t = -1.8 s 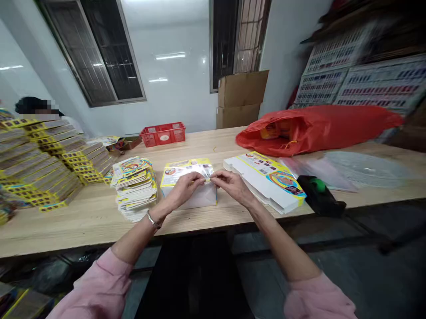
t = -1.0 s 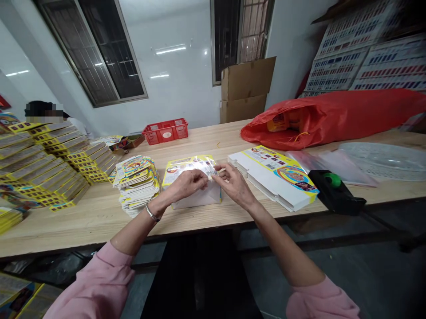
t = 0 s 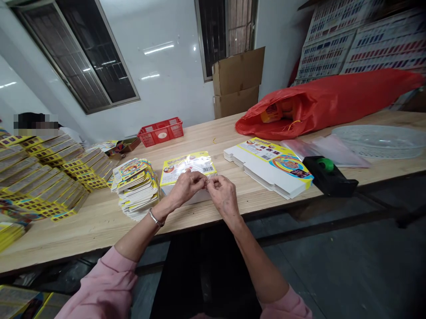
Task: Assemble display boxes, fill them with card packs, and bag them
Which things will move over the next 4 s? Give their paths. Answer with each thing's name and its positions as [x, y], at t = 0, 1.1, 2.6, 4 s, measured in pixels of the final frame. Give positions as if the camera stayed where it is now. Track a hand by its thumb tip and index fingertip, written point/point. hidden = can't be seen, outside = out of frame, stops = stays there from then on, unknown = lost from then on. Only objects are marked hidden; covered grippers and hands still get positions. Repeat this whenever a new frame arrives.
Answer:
left hand: [205, 180]/[205, 187] [206, 181]/[207, 186] [210, 185]/[210, 191] [164, 189]/[167, 195]
right hand: [209, 181]/[208, 185] [209, 182]/[205, 182] [278, 282]/[290, 303] [211, 185]/[215, 189]

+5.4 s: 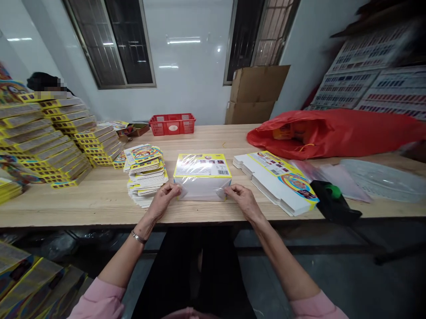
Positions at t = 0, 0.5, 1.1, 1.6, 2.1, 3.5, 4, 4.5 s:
yellow display box in clear plastic bag: [202, 175] [203, 175] [205, 174] [207, 172] [206, 170] [168, 234] outside hidden
left hand: [180, 187]/[178, 192] [184, 185]/[181, 190] [185, 183]/[185, 185] [188, 182]/[178, 187] [195, 183]/[176, 167] [109, 281]/[110, 246] unknown
right hand: [224, 187]/[225, 192] [224, 184]/[227, 192] [226, 181]/[228, 186] [227, 180]/[230, 184] [227, 178]/[233, 168] unknown

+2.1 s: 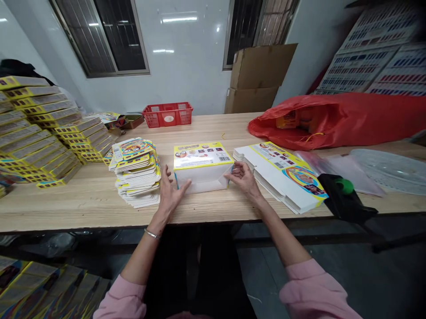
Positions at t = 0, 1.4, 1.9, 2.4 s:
yellow display box in clear plastic bag: [202, 167] [152, 252] outside hidden
left hand: [190, 181]/[168, 164] outside/[84, 266] unknown

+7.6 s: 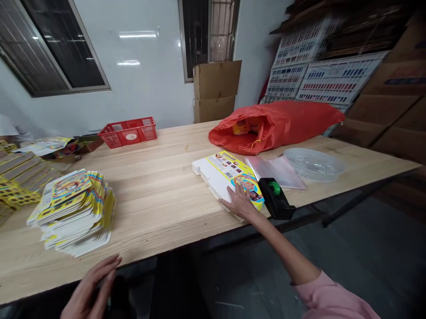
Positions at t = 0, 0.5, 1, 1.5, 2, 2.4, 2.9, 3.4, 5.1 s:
white and yellow folding carton: [228, 177] [215, 173] [161, 213] [108, 294] outside outside outside outside outside
left hand: [111, 279]/[116, 264] [182, 221]/[184, 208] [144, 271]/[159, 237] outside unknown
right hand: [221, 201]/[228, 189] [218, 196]/[215, 192] [163, 249]/[158, 221] outside unknown

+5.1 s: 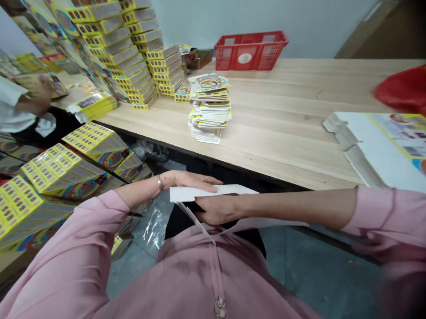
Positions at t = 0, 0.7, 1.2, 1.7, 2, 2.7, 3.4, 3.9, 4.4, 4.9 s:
white and yellow folding carton: [223, 211] [220, 205] [216, 208] [222, 195] [217, 210] [221, 216] [217, 213] [218, 208] [219, 193] [215, 202]
left hand: [218, 194]/[225, 185] [208, 175]/[209, 184] [209, 164]/[201, 172] [190, 169]/[191, 152] [180, 181]/[193, 157] [183, 183]/[204, 171] [182, 186]/[200, 173] [204, 185]/[206, 181] [207, 175]/[197, 177] [213, 179]/[204, 178]

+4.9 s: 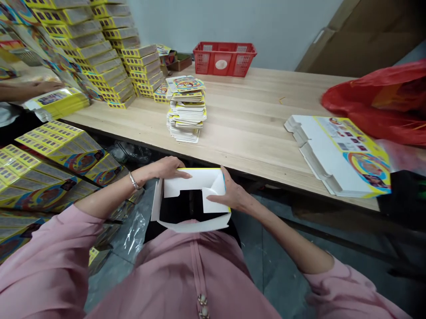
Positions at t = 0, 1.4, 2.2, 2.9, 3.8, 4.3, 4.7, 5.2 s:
white and yellow folding carton: [193, 199] [188, 194] [185, 208] [184, 205] [187, 200] [179, 199] stops
left hand: [191, 177]/[182, 177] [155, 187]/[162, 178] [169, 203]/[160, 190] [169, 200]/[159, 186] [130, 220]/[143, 190] [152, 201]/[145, 177] [163, 193]/[148, 180] [170, 195]/[147, 182]
right hand: [207, 196]/[221, 166] [209, 197]/[217, 179] [207, 209]/[216, 193] [204, 202]/[216, 187] [211, 198]/[221, 185] [191, 183]/[191, 175] [192, 196]/[193, 185] [189, 200]/[194, 185]

